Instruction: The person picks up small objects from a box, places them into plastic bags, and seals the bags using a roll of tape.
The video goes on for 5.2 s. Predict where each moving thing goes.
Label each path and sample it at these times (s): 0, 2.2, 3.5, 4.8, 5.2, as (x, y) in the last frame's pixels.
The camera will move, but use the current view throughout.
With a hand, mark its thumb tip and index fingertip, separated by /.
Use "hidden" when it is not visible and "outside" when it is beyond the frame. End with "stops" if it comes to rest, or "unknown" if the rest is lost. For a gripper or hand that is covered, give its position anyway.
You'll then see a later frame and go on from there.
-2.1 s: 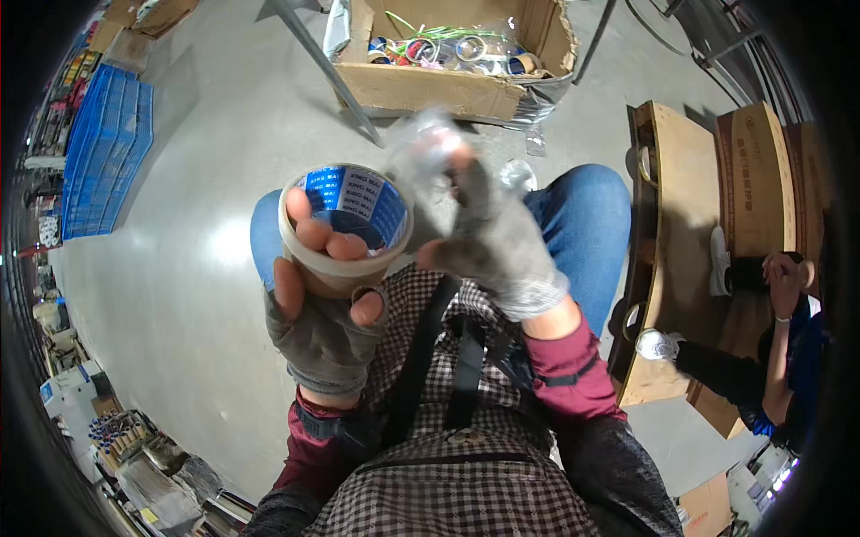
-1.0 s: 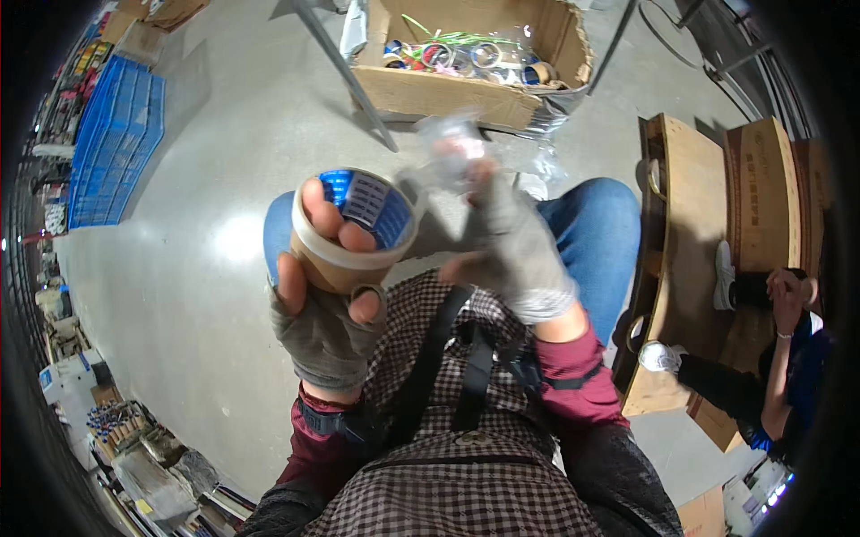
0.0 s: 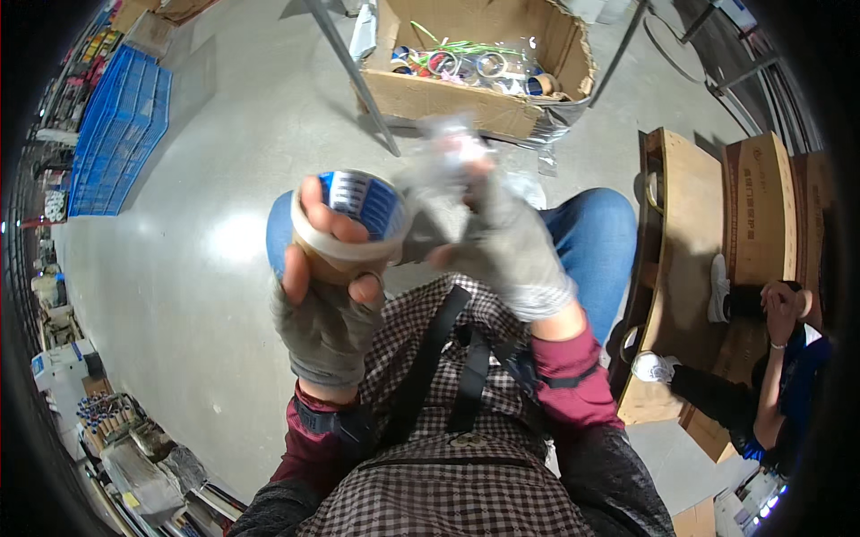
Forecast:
tape roll with cardboard core: (348, 226) (314, 227) (256, 225) (353, 244) (238, 228)
crumpled wad of clear tape: (446, 161) (482, 275) (638, 217) hidden (621, 228)
left hand: (268, 257)/(297, 194) (251, 258)/(274, 198) (220, 241)/(220, 205) (288, 265)/(327, 190) (199, 258)/(203, 215)
right hand: (439, 260)/(448, 199) (513, 260)/(498, 223) (672, 212)/(653, 191) (406, 268)/(410, 192) (694, 213)/(668, 189)

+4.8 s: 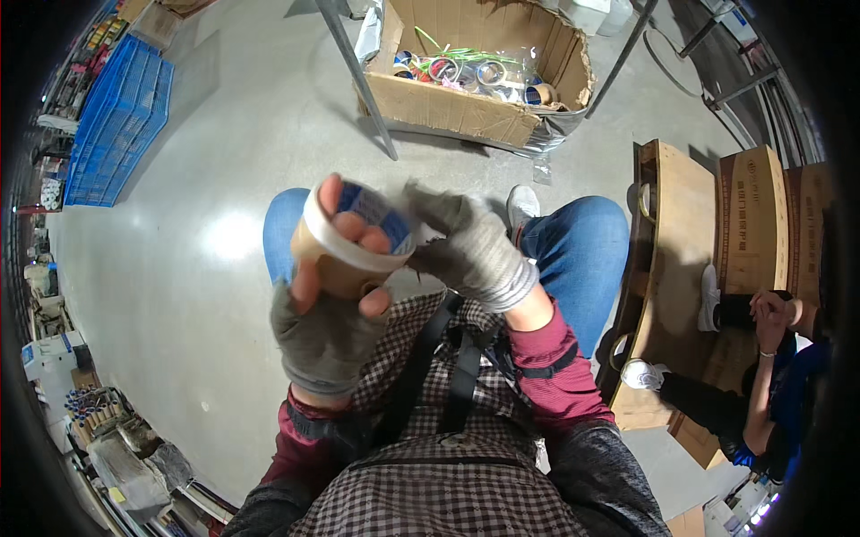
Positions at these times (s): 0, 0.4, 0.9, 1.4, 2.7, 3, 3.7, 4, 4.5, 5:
tape roll with cardboard core: (353, 242) (237, 224) (354, 236) (264, 222) (320, 225) (257, 219) (276, 216) (284, 220) (279, 219) (304, 218)
crumpled wad of clear tape: hidden (612, 234) (618, 213) (623, 191) (397, 258) (583, 231) (528, 239) (590, 189) (526, 230) (494, 159)
left hand: (290, 259)/(329, 189) (198, 252)/(203, 209) (281, 270)/(308, 200) (241, 241)/(232, 200) (263, 247)/(288, 192) (256, 233)/(233, 199) (258, 242)/(240, 196) (239, 241)/(249, 197) (226, 244)/(241, 194) (248, 243)/(266, 189)
right hand: (403, 267)/(409, 193) (685, 220)/(659, 196) (405, 247)/(413, 217) (679, 228)/(667, 203) (409, 238)/(415, 212) (665, 206)/(652, 194) (582, 200)/(575, 185) (623, 200)/(629, 177) (591, 190)/(582, 179) (473, 221)/(492, 172)

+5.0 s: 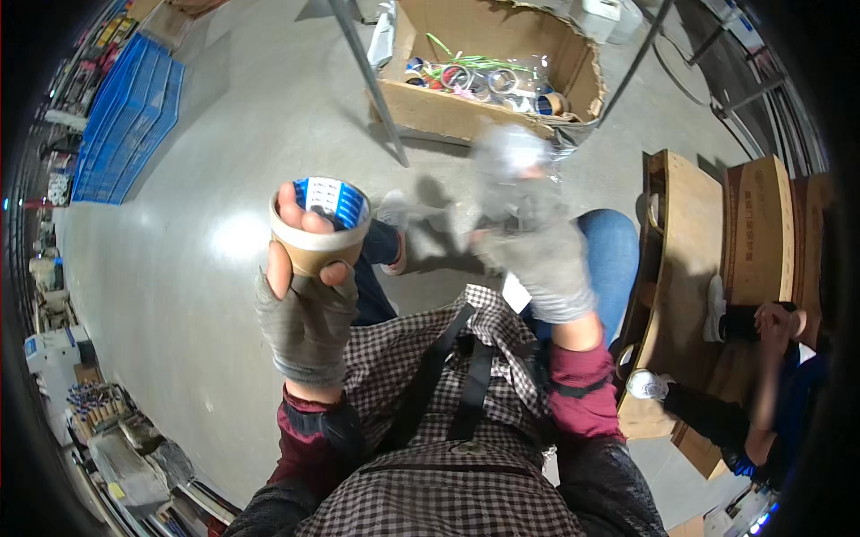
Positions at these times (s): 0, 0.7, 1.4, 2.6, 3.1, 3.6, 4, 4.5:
tape roll with cardboard core: (320, 227) (252, 201) (455, 33) (483, 37) (479, 80) (452, 66) (470, 70) (474, 98)
crumpled wad of clear tape: (508, 172) (603, 206) (502, 50) (527, 55) (566, 57) (566, 60) (511, 42) (550, 48)
left hand: (263, 251)/(282, 197) (218, 223)/(225, 181) (425, 22)/(441, 6) (466, 54)/(445, 21) (475, 85)/(472, 68) (442, 69)/(448, 62) (461, 82)/(466, 64) (472, 110)/(480, 77)
right hand: (487, 234)/(506, 185) (669, 191)/(668, 174) (482, 83)/(497, 59) (542, 57)/(540, 48) (588, 40)/(588, 40) (597, 45)/(598, 47) (499, 73)/(504, 47) (562, 51)/(566, 45)

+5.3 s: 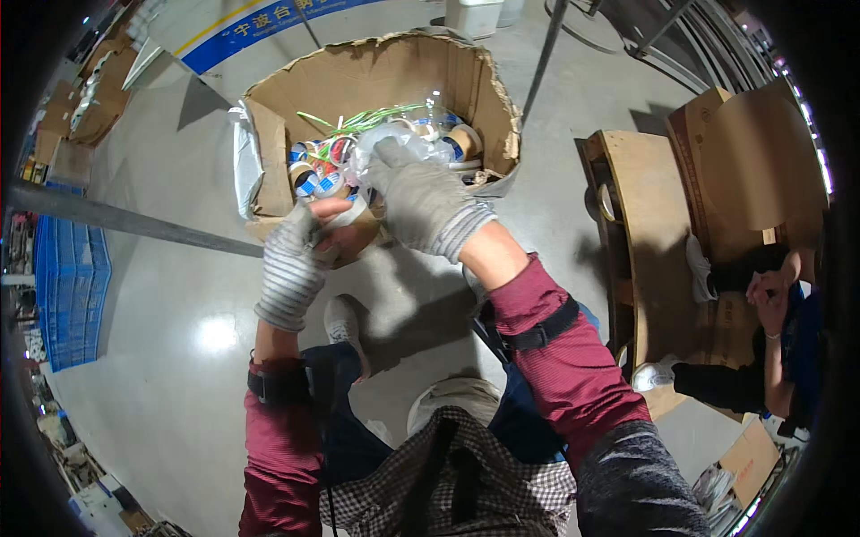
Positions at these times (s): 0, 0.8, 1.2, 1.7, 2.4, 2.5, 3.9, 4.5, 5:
tape roll with cardboard core: (348, 226) (318, 240) (333, 280) (352, 261) (343, 269) (344, 269) (325, 247) (345, 247) (338, 245)
crumpled wad of clear tape: (383, 150) (414, 166) (382, 182) (361, 184) (316, 196) (321, 190) (461, 83) (419, 161) (411, 182)
left hand: (339, 233)/(342, 210) (291, 225)/(289, 198) (309, 236)/(303, 198) (343, 216)/(338, 189) (326, 227)/(321, 199) (331, 228)/(325, 197) (326, 257)/(329, 219) (344, 258)/(349, 217) (333, 261)/(338, 224)
right hand: (382, 209)/(376, 180) (381, 189)/(391, 160) (329, 233)/(327, 219) (353, 211)/(346, 201) (346, 218)/(357, 183) (346, 219)/(358, 185) (484, 108)/(481, 98) (384, 229)/(380, 216) (511, 113)/(506, 108)

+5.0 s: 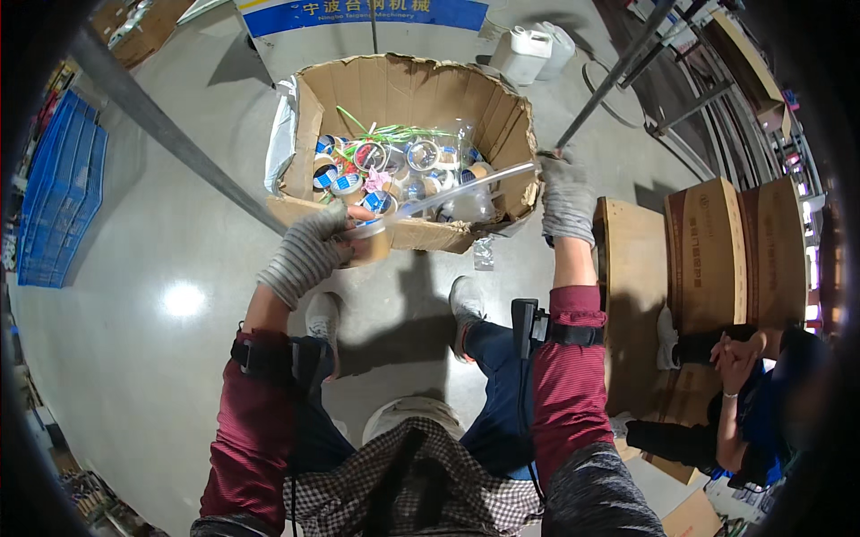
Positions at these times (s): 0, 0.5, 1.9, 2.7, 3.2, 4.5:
tape roll with cardboard core: (365, 239) (350, 235) (330, 258) (358, 249) (373, 240) (360, 231)
left hand: (356, 253)/(371, 219) (352, 240)/(359, 215) (334, 231)/(335, 228) (369, 238)/(373, 233) (375, 249)/(383, 222) (353, 234)/(358, 214)
right hand: (544, 164)/(540, 159) (576, 153)/(575, 159) (567, 163)/(571, 149) (386, 237)/(389, 219) (412, 214)/(427, 206) (456, 186)/(475, 183)

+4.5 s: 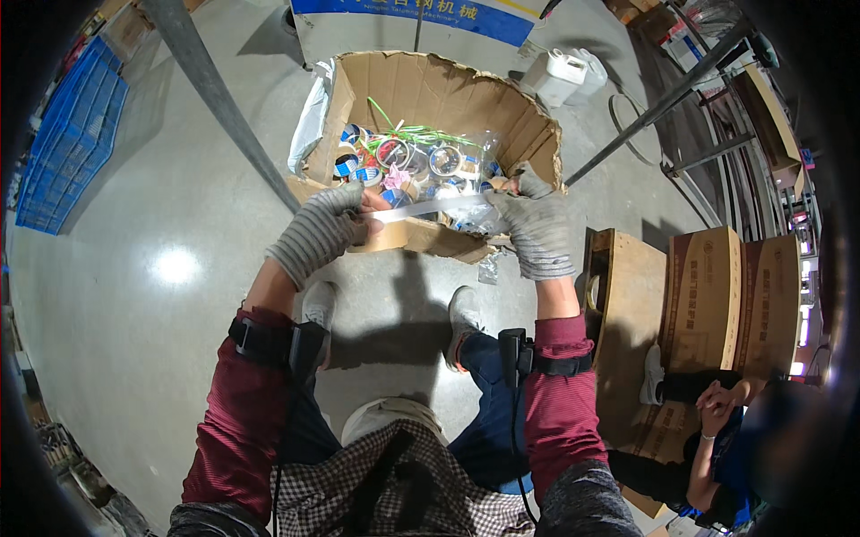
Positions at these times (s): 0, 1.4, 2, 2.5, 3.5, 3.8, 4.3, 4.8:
tape roll with cardboard core: (383, 228) (365, 220) (366, 220) (360, 218) (389, 228) (393, 232) (398, 225) (388, 219)
left hand: (377, 229)/(384, 211) (360, 214)/(367, 204) (368, 215)/(371, 203) (356, 215)/(364, 203) (388, 222)/(391, 212) (391, 226)/(394, 215) (393, 223)/(396, 209) (388, 215)/(387, 203)
right hand: (485, 198)/(503, 199) (574, 184)/(581, 188) (615, 185)/(611, 186) (601, 185)/(607, 186) (435, 204)/(441, 186) (441, 222)/(445, 217) (487, 190)/(502, 189) (515, 180)/(519, 179)

